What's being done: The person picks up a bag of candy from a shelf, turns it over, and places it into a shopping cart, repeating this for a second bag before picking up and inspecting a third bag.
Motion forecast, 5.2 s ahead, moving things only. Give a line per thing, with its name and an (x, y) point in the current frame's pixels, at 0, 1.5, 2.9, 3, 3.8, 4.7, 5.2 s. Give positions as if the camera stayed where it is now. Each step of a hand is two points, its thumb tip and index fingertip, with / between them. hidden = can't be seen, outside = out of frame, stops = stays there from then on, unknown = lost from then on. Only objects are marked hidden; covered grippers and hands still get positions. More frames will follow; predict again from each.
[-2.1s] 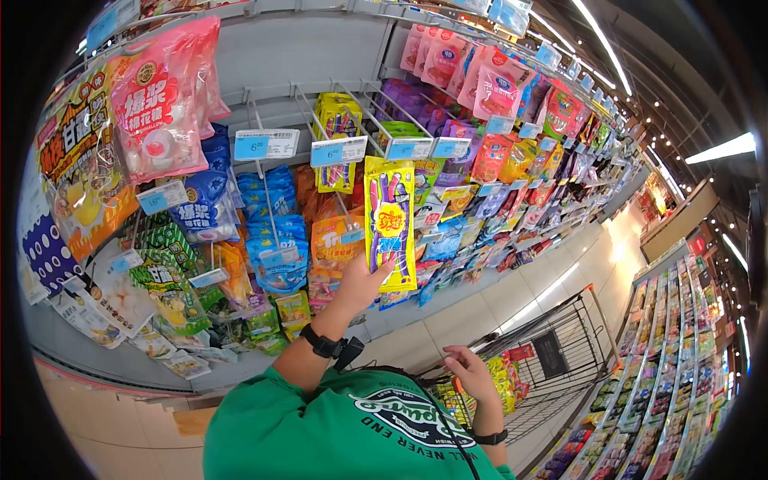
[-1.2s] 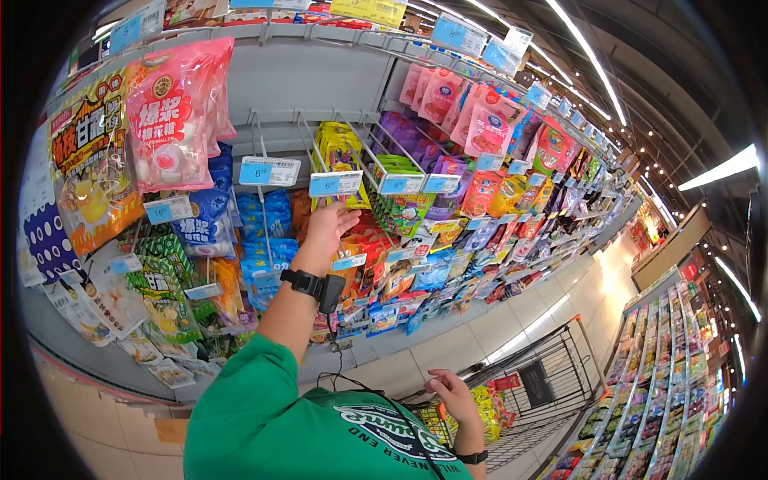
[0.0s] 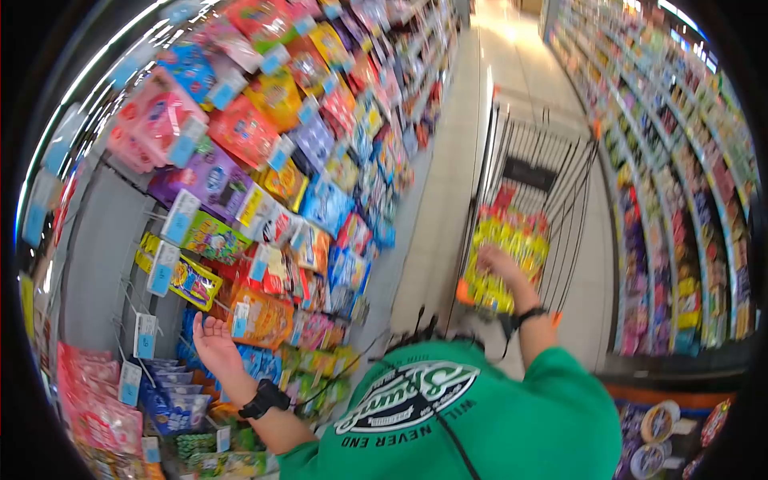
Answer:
left hand: (197, 326)/(199, 313) (426, 417)/(419, 416) outside outside outside outside outside
right hand: (481, 251)/(477, 252) (508, 304)/(511, 300) outside outside outside outside outside

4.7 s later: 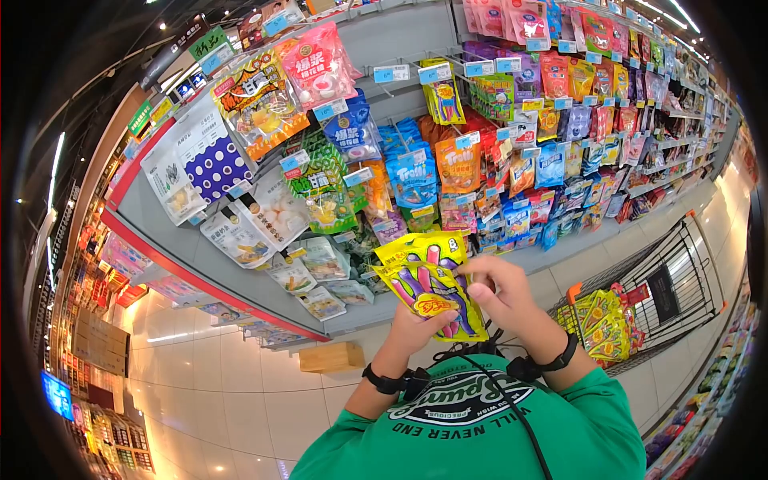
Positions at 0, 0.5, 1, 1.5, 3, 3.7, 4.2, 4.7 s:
yellow Chupa Chups candy bag: (427, 300) (443, 299) (448, 297) (456, 293) (530, 190) (540, 169) (491, 160) (440, 171)
yellow Chupa Chups candy bag: (449, 278) (457, 249) (493, 263) (534, 283) (545, 236) (548, 217) (520, 204) (507, 171)
left hand: (452, 312)/(447, 290) (461, 315)/(455, 295) (447, 302)/(445, 290) (462, 300)/(457, 286) (543, 230)/(538, 229) (549, 200)/(544, 197) (501, 189)/(504, 198) (445, 177)/(443, 176)
right hand: (458, 295)/(469, 286) (470, 273)/(474, 268) (497, 248)/(493, 241) (551, 258)/(540, 257) (558, 238)/(553, 238) (568, 239)/(567, 237) (550, 227)/(546, 227) (519, 197)/(516, 197)

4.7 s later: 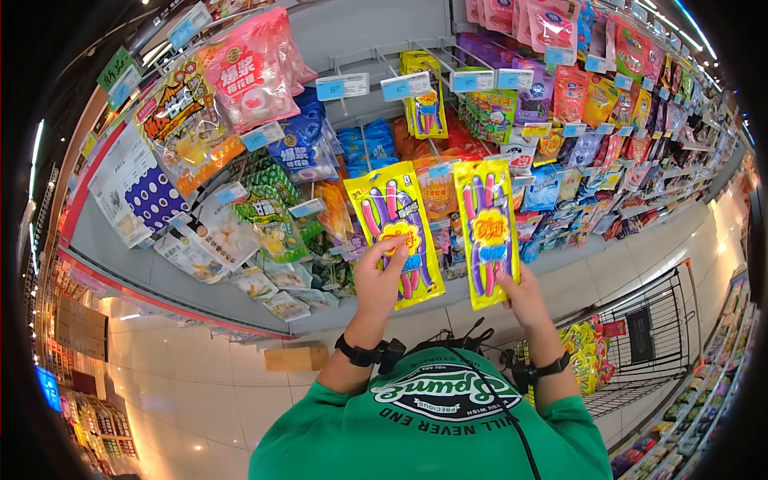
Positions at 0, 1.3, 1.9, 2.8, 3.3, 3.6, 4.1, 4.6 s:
yellow Chupa Chups candy bag: (397, 235) (377, 217) (379, 217) (388, 217) stops
yellow Chupa Chups candy bag: (488, 232) (475, 149) (465, 150) (477, 153) (474, 152) (474, 150) (467, 134) (474, 139)
left hand: (402, 247)/(402, 240) (385, 227)/(383, 224) (387, 228)/(384, 225) (394, 229)/(393, 225) stops
right hand: (497, 272)/(494, 266) (488, 180)/(483, 179) (478, 170)/(473, 172) (488, 186)/(483, 184) (486, 186)/(481, 184) (487, 183)/(482, 181) (477, 153)/(473, 154) (489, 159)/(483, 156)

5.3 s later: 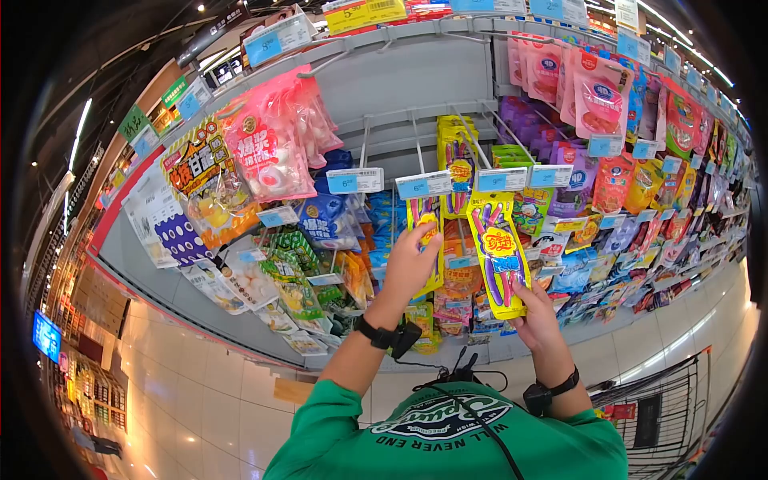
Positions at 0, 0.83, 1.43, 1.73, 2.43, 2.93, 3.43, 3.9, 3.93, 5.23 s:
yellow Chupa Chups candy bag: (426, 240) (465, 213) (456, 219) (443, 266) (415, 313) (409, 315) (439, 320) (457, 305) (456, 306) (484, 250)
yellow Chupa Chups candy bag: (499, 252) (509, 246) (500, 234) (489, 207) (457, 180) (455, 189) (454, 197) stops
left hand: (440, 239)/(431, 228) (481, 195)/(478, 200) (465, 205)/(459, 209) (449, 264)/(445, 263) (411, 325)/(413, 318) (405, 333)/(408, 326) (436, 334)/(434, 307) (446, 339)/(446, 330) (446, 338)/(445, 328) (485, 300)/(479, 285)
right hand: (518, 281)/(509, 276) (523, 274)/(514, 270) (516, 253)/(507, 250) (500, 223)/(494, 224) (455, 201)/(469, 198) (461, 229)/(476, 203) (460, 288)/(454, 282) (473, 294)/(469, 289) (472, 295)/(468, 290) (498, 231)/(494, 221)

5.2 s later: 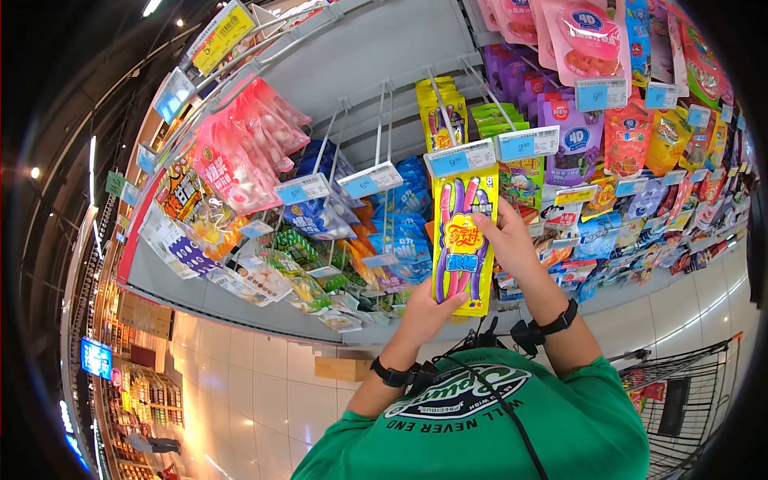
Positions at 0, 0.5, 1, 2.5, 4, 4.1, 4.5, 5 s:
yellow Chupa Chups candy bag: (463, 238) (471, 243) (466, 239) (454, 147) (450, 156) stops
left hand: (467, 295)/(461, 276) (471, 304)/(464, 286) (471, 300)/(462, 283) (450, 173)/(451, 177) (371, 410)/(369, 410) (369, 410)/(367, 407) (426, 415)/(423, 416) (403, 465)/(396, 465)
right hand: (476, 215)/(474, 201) (487, 206)/(506, 173) (474, 201)/(476, 174) (505, 256)/(500, 252) (570, 467)/(568, 465) (565, 472)/(563, 470) (565, 439)/(568, 437) (543, 443)/(556, 438)

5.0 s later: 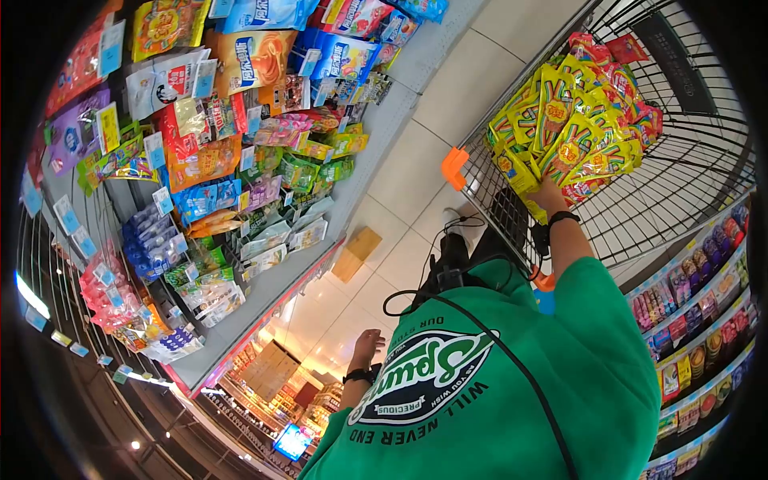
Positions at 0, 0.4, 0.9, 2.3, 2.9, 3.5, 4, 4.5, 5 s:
bunch of yellow candy bags: (522, 178) (521, 178) (520, 179) (246, 343) (256, 343) (473, 285) (594, 139) (577, 141) hidden
yellow Chupa Chups candy bag: hidden hidden hidden hidden hidden hidden hidden (591, 135) (377, 250)
left hand: (378, 330)/(379, 331) (383, 324)/(386, 325) (390, 328)/(393, 328) (249, 342)/(247, 323) (257, 346)/(247, 322) (351, 337)/(362, 309) (380, 272)/(380, 257) (380, 296)/(381, 293) (322, 288)/(324, 265)
right hand: (528, 197)/(543, 179) (526, 194)/(543, 177) (527, 199)/(540, 176) (253, 350)/(225, 326) (265, 348)/(258, 317) (499, 299)/(503, 256) (598, 140)/(608, 141) (590, 146)/(598, 148) (410, 315)/(393, 248)

